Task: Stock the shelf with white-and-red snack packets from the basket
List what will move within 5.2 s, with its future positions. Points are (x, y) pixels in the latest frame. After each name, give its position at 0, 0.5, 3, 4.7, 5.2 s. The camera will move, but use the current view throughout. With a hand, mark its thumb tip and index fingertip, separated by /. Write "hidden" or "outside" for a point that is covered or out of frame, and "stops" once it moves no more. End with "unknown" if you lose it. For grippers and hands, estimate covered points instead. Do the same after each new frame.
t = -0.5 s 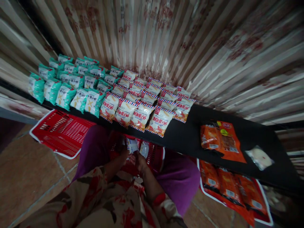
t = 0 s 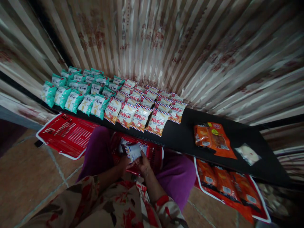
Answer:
white-and-red snack packet: (134, 152) (136, 153) (133, 157) (136, 163) (136, 161)

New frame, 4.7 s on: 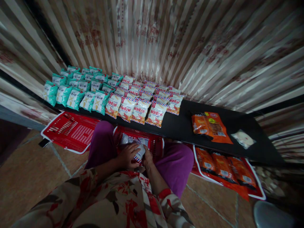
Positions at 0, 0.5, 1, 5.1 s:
white-and-red snack packet: (139, 153) (139, 152) (137, 151) (162, 144)
left hand: (138, 167)/(140, 150) (134, 155)/(139, 149) (136, 152)/(139, 147) (158, 151)/(157, 141)

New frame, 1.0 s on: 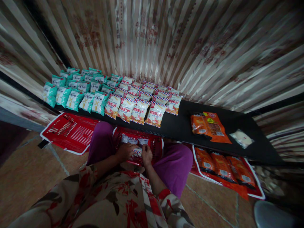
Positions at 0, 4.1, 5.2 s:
white-and-red snack packet: (136, 151) (161, 144) (177, 129)
left hand: (135, 152)/(139, 148) (157, 151)/(156, 141) (169, 135)/(170, 131)
right hand: (144, 145)/(143, 146) (168, 147)/(162, 146) (185, 131)/(178, 131)

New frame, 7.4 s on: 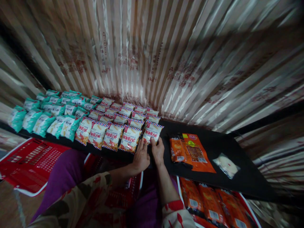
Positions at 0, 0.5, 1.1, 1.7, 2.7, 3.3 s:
right hand: (153, 138)/(154, 136) (154, 136)/(154, 134) (153, 136)/(158, 131) stops

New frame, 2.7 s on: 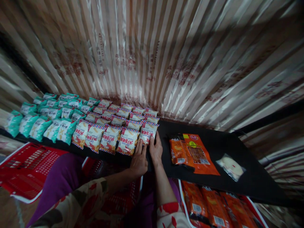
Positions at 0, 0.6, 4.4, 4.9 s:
white-and-red snack packet: hidden hidden (109, 176) (105, 182)
right hand: (152, 137)/(157, 132) (152, 138)/(157, 132) (107, 181)/(111, 175) (105, 183)/(111, 175)

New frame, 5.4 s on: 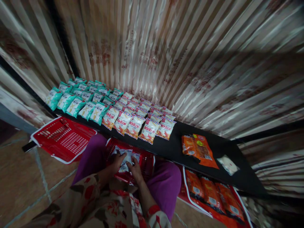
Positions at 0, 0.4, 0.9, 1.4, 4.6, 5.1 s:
white-and-red snack packet: (125, 161) (125, 160) (125, 160) (126, 160) (129, 168) (129, 165)

